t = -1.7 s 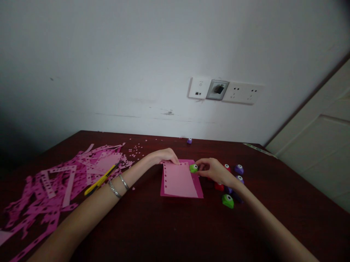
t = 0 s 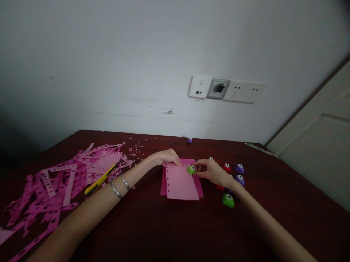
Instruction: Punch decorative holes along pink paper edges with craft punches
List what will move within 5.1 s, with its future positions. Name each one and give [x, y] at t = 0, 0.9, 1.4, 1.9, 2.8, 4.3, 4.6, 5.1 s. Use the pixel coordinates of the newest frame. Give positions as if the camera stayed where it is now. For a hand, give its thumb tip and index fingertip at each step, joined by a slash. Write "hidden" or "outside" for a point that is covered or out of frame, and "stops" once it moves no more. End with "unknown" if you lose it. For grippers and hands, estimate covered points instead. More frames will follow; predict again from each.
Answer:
green craft punch: [191, 170] [189, 172] [190, 173] [190, 174] [191, 174] [210, 158] [223, 157] [223, 158]
left hand: [180, 166]/[181, 166] [183, 171]/[178, 169] [184, 162]/[179, 169] [193, 163]/[183, 173] [193, 171]/[183, 174] [180, 193]/[178, 173] [185, 188]/[183, 168] [190, 145]/[183, 142]
right hand: [194, 173]/[191, 169] [192, 174]/[189, 173] [194, 165]/[197, 170] [188, 170]/[197, 178] [184, 173]/[194, 180] [209, 160]/[209, 158] [221, 158]/[223, 158] [220, 156]/[222, 153]

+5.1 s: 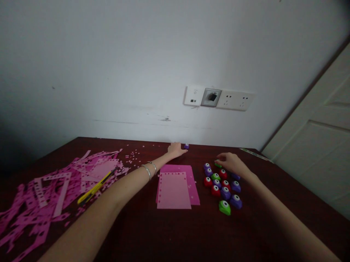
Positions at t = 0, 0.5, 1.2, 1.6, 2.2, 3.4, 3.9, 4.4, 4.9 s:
purple craft punch: [186, 147] [187, 146] [188, 167] [186, 177] [198, 171] [196, 178] [194, 175] [193, 177] [192, 178]
left hand: [187, 151]/[180, 148] [189, 148]/[184, 146] [188, 171]/[188, 166] [185, 182]/[183, 179] [173, 176]/[171, 169] [170, 171]/[171, 171] [171, 171]/[171, 172] stops
right hand: [217, 161]/[218, 159] [219, 159]/[217, 157] [198, 171]/[195, 162] [192, 181]/[189, 176] [203, 175]/[201, 172] [201, 182]/[196, 179] [199, 179]/[194, 175] [197, 181]/[193, 177] [196, 182]/[191, 179]

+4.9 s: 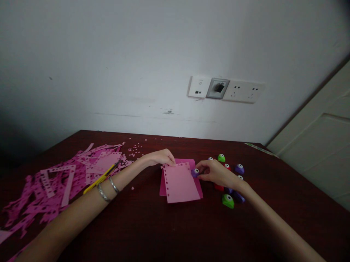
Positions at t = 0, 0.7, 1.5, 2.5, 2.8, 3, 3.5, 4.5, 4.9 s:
purple craft punch: [195, 172] [193, 176] [193, 176] [192, 178] [192, 178] [193, 180] [193, 180] [194, 178] [233, 165]
left hand: [175, 167]/[176, 168] [181, 171]/[177, 170] [184, 165]/[181, 164] [185, 169]/[181, 176] [193, 169]/[186, 178] [199, 177]/[188, 181] [198, 175]/[187, 180] [178, 185]/[173, 178] [178, 184]/[173, 177]
right hand: [200, 176]/[194, 173] [197, 179]/[192, 176] [196, 171]/[197, 173] [188, 173]/[201, 188] [188, 174]/[201, 188] [189, 174]/[201, 189] [188, 175]/[199, 188] [198, 181]/[195, 178] [234, 171]/[234, 168]

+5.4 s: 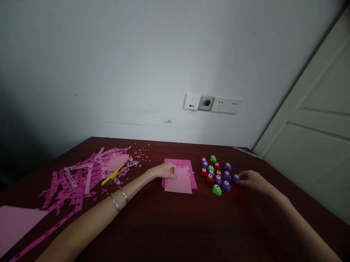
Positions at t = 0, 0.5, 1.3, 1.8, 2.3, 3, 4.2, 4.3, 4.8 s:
light pink punched paper sheet: [178, 180] [177, 180] [182, 158] [191, 157] [187, 171] [192, 174] [184, 166] [186, 168] [185, 170]
left hand: [177, 180]/[173, 175] [174, 169]/[173, 167] [179, 150]/[178, 152] [191, 168]/[189, 167] [191, 162]/[191, 163] [190, 162]/[189, 162] [155, 159]/[158, 160] [147, 157]/[150, 159] [187, 162]/[185, 168]
right hand: [238, 181]/[238, 181] [224, 175]/[224, 176] [197, 155]/[196, 164] [192, 156]/[192, 162] [193, 164]/[193, 169] [191, 161]/[191, 168] [195, 160]/[196, 167] [194, 160]/[195, 168] [191, 161]/[190, 167]

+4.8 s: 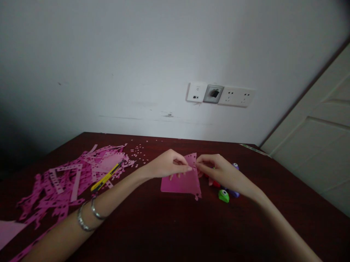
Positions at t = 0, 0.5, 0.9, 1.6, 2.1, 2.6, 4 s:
light pink punched paper sheet: [189, 179] [189, 176] [190, 179] [191, 177] [192, 179] [190, 171] [198, 178]
left hand: [191, 169]/[188, 174] [193, 168]/[190, 172] [192, 166]/[191, 169] [192, 165]/[192, 167] [191, 164]/[191, 167] [139, 150]/[139, 151] [193, 156]/[193, 160]
right hand: [195, 166]/[195, 173] [194, 165]/[192, 171] [194, 168]/[192, 172] [194, 165]/[193, 169] [194, 164]/[191, 168] [200, 160]/[198, 163] [195, 163]/[189, 160]

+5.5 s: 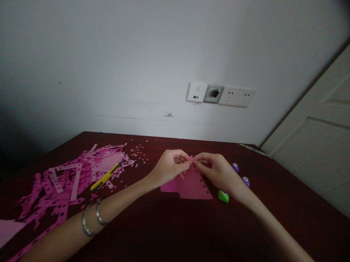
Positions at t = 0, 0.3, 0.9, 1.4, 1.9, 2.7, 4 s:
light pink punched paper sheet: [192, 183] [192, 186] [193, 191] [188, 179] [191, 181] [180, 168] [192, 184]
left hand: [194, 163]/[191, 163] [194, 163]/[192, 164] [192, 163]/[191, 165] [162, 152]/[163, 153] [137, 141]/[138, 137] [175, 154]/[172, 159] [189, 170]/[189, 173]
right hand: [195, 164]/[189, 165] [195, 164]/[190, 166] [193, 165]/[191, 170] [197, 161]/[194, 164] [195, 162]/[189, 159] [198, 165]/[193, 168] [194, 170]/[190, 176]

